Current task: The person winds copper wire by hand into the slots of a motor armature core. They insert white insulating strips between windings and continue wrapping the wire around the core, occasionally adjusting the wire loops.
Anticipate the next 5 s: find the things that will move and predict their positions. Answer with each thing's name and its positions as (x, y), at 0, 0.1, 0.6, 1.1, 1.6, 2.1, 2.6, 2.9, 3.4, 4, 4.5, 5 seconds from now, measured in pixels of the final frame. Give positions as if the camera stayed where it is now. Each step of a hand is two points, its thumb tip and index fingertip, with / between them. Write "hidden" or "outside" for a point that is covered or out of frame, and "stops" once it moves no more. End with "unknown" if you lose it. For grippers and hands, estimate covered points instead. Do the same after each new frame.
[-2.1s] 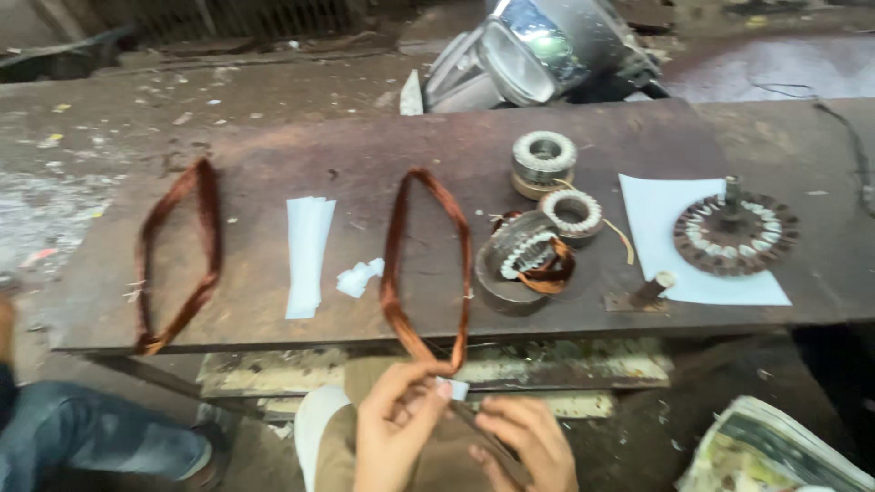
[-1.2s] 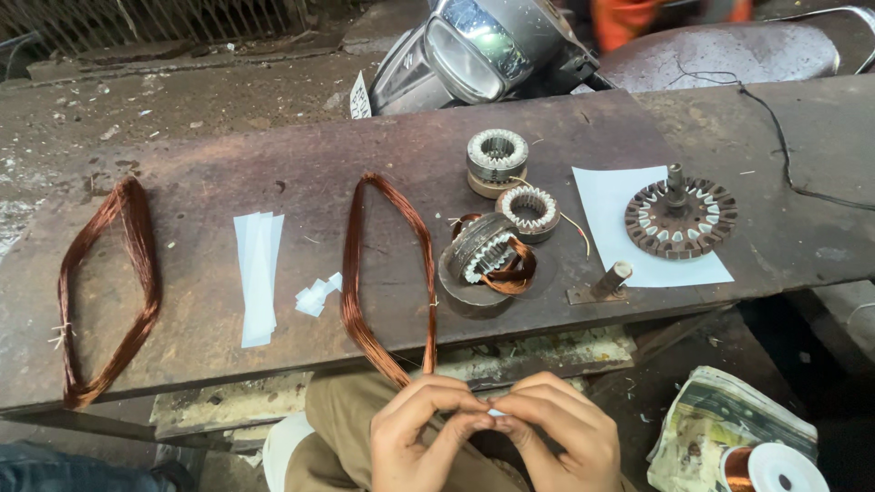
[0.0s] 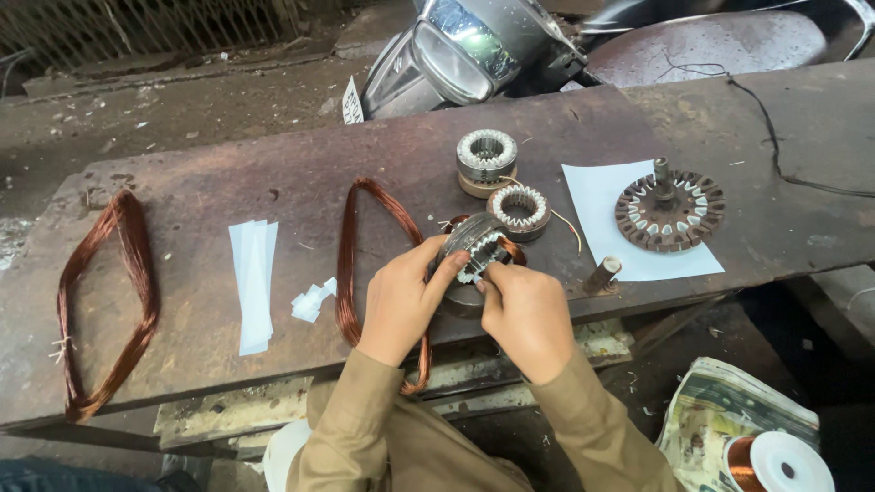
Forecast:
left hand: (467, 255)/(457, 240) (465, 255)/(456, 241) (464, 259)/(455, 242) (473, 257)/(467, 246) (473, 257)/(468, 243) (470, 254)/(460, 237) (489, 232)/(478, 210) (492, 297)/(475, 245) (493, 312)/(474, 277) (480, 303)/(473, 280) (478, 290)/(467, 272) (468, 293)/(466, 274)
right hand: (484, 279)/(488, 284) (480, 278)/(486, 283) (492, 286)/(495, 289) (508, 289)/(508, 281) (494, 269)/(510, 278) (509, 292)/(509, 277) (520, 295)/(508, 273) (507, 286)/(498, 262) (506, 285)/(495, 266) (507, 293)/(503, 277) (505, 281)/(503, 265) (499, 294)/(501, 271)

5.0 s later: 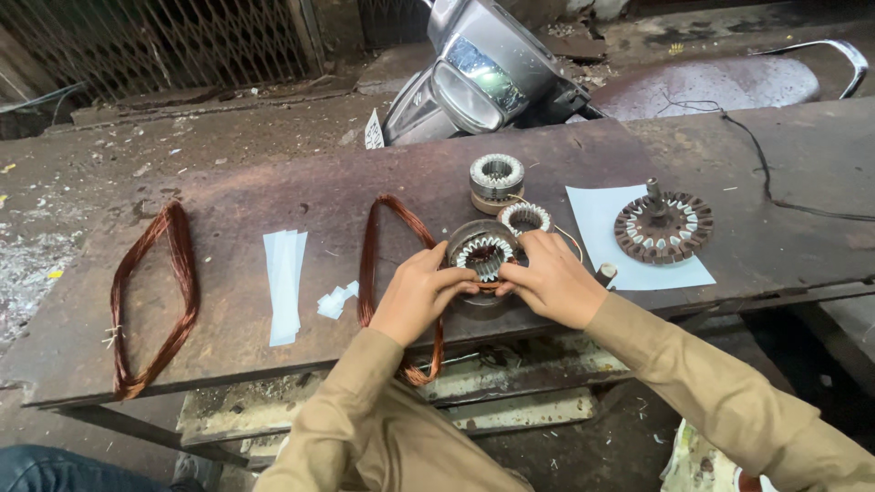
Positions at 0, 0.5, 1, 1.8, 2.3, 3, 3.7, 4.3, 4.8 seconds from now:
left hand: (471, 292)/(470, 276) (481, 317)/(474, 276) (481, 297)/(473, 275) (492, 293)/(482, 282) (483, 288)/(477, 282) (488, 295)/(484, 219) (485, 282)/(471, 218) (478, 268)/(468, 224) (487, 199)/(501, 212)
right hand: (499, 294)/(501, 273) (503, 305)/(500, 272) (507, 297)/(500, 274) (511, 289)/(506, 270) (516, 267)/(500, 221) (498, 295)/(481, 214) (484, 287)/(486, 216) (497, 274)/(501, 207) (504, 290)/(515, 269)

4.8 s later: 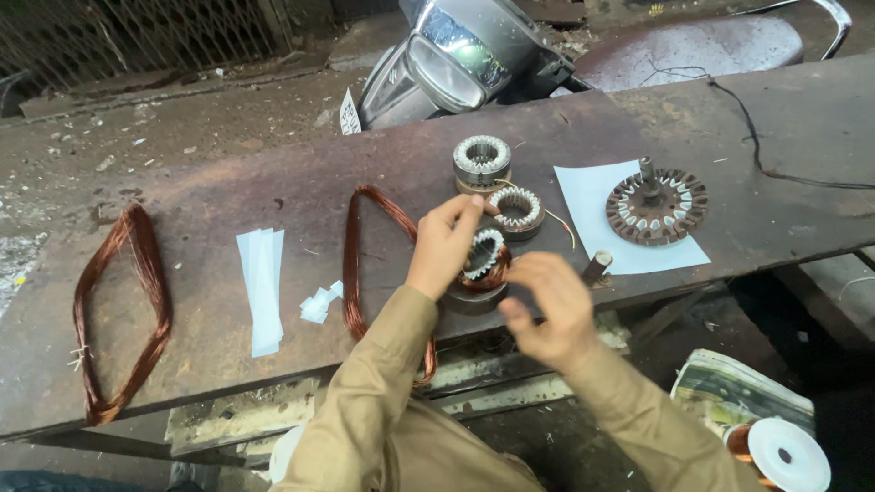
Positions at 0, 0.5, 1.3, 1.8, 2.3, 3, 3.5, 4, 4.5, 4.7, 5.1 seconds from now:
left hand: (478, 196)/(493, 208) (473, 193)/(494, 206) (476, 196)/(492, 210) (473, 195)/(486, 207) (477, 196)/(489, 207) (477, 199)/(489, 208) (480, 199)/(490, 210) (479, 203)/(494, 216) (479, 213)/(481, 212) (476, 205)/(481, 212) (450, 213)/(447, 211)
right hand: (500, 295)/(512, 272) (455, 312)/(481, 281) (474, 326)/(488, 279) (476, 323)/(488, 276) (453, 313)/(486, 276) (485, 328)/(490, 280) (466, 317)/(485, 275) (541, 285)/(549, 256) (517, 245)/(515, 221) (510, 250)/(515, 218) (480, 272)/(506, 227)

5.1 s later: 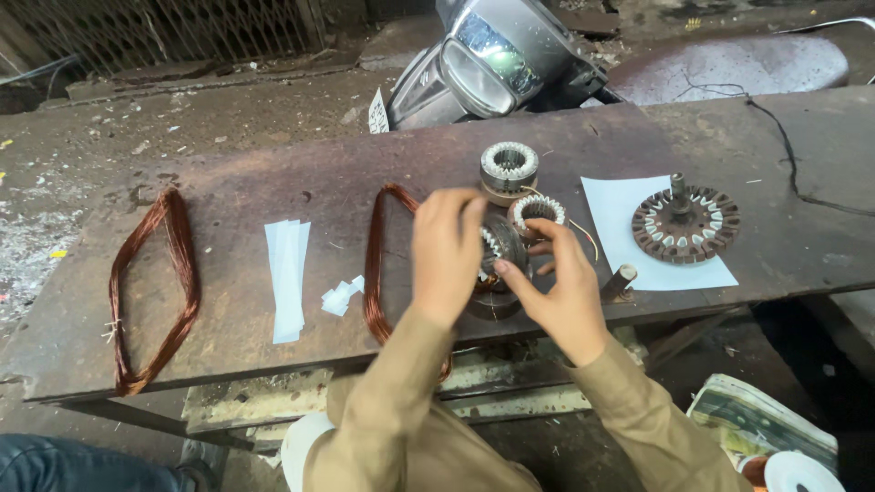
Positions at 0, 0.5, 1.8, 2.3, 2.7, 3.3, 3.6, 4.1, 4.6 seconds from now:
left hand: (476, 207)/(473, 205) (450, 279)/(428, 255) (486, 292)/(482, 267) (490, 300)/(475, 270) (486, 297)/(476, 270) (486, 292)/(474, 269) (478, 294)/(487, 273) (488, 324)/(491, 275) (475, 289)/(485, 270)
right hand: (502, 267)/(531, 224) (486, 265)/(522, 227) (508, 297)/(508, 271) (516, 302)/(513, 277) (509, 307)/(511, 278) (515, 300)/(516, 280) (524, 298)/(512, 273) (515, 318)/(505, 279) (520, 287)/(515, 263)

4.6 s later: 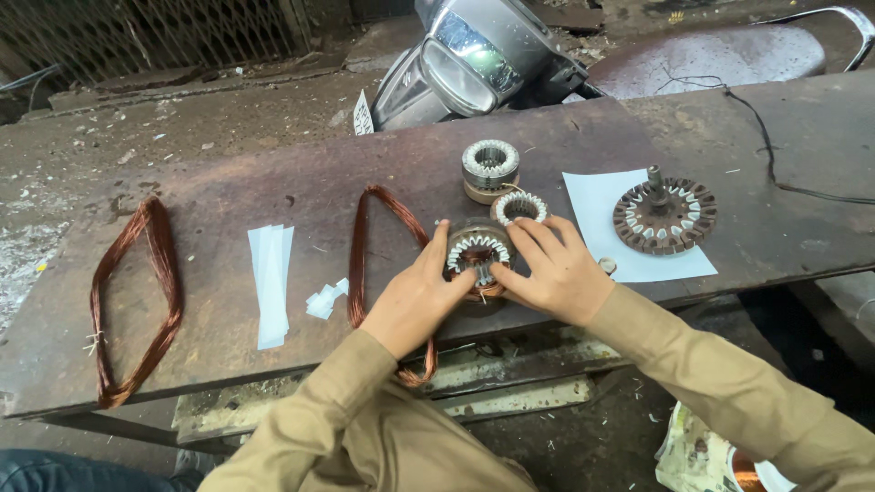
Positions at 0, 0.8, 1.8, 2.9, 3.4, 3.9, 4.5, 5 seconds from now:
stator core with copper windings: (480, 257) (474, 251) (478, 255) (478, 256) (481, 253) (485, 255) (484, 239) (482, 257)
left hand: (458, 289)/(468, 270) (464, 282)/(457, 265) (477, 300)/(464, 280) (469, 289)/(455, 277) (473, 294)/(469, 253) (469, 280)/(461, 206) (481, 255)/(451, 220) (488, 190)/(496, 211)
right hand: (503, 286)/(497, 262) (498, 271)/(491, 245) (503, 294)/(494, 268) (495, 284)/(496, 265) (499, 284)/(502, 251) (487, 287)/(483, 206) (499, 261)/(507, 210) (569, 264)/(563, 307)

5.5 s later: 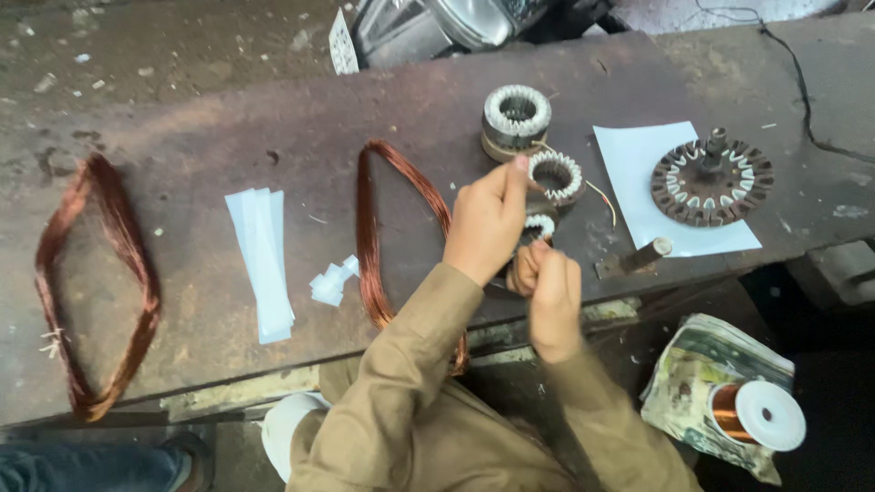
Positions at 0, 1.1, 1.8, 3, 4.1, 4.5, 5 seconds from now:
right hand: (553, 233)/(552, 280) (565, 280)/(569, 281) (539, 318)/(543, 271) (514, 316)/(531, 290) (554, 315)/(544, 278) (521, 312)/(531, 280) (542, 324)/(549, 292)

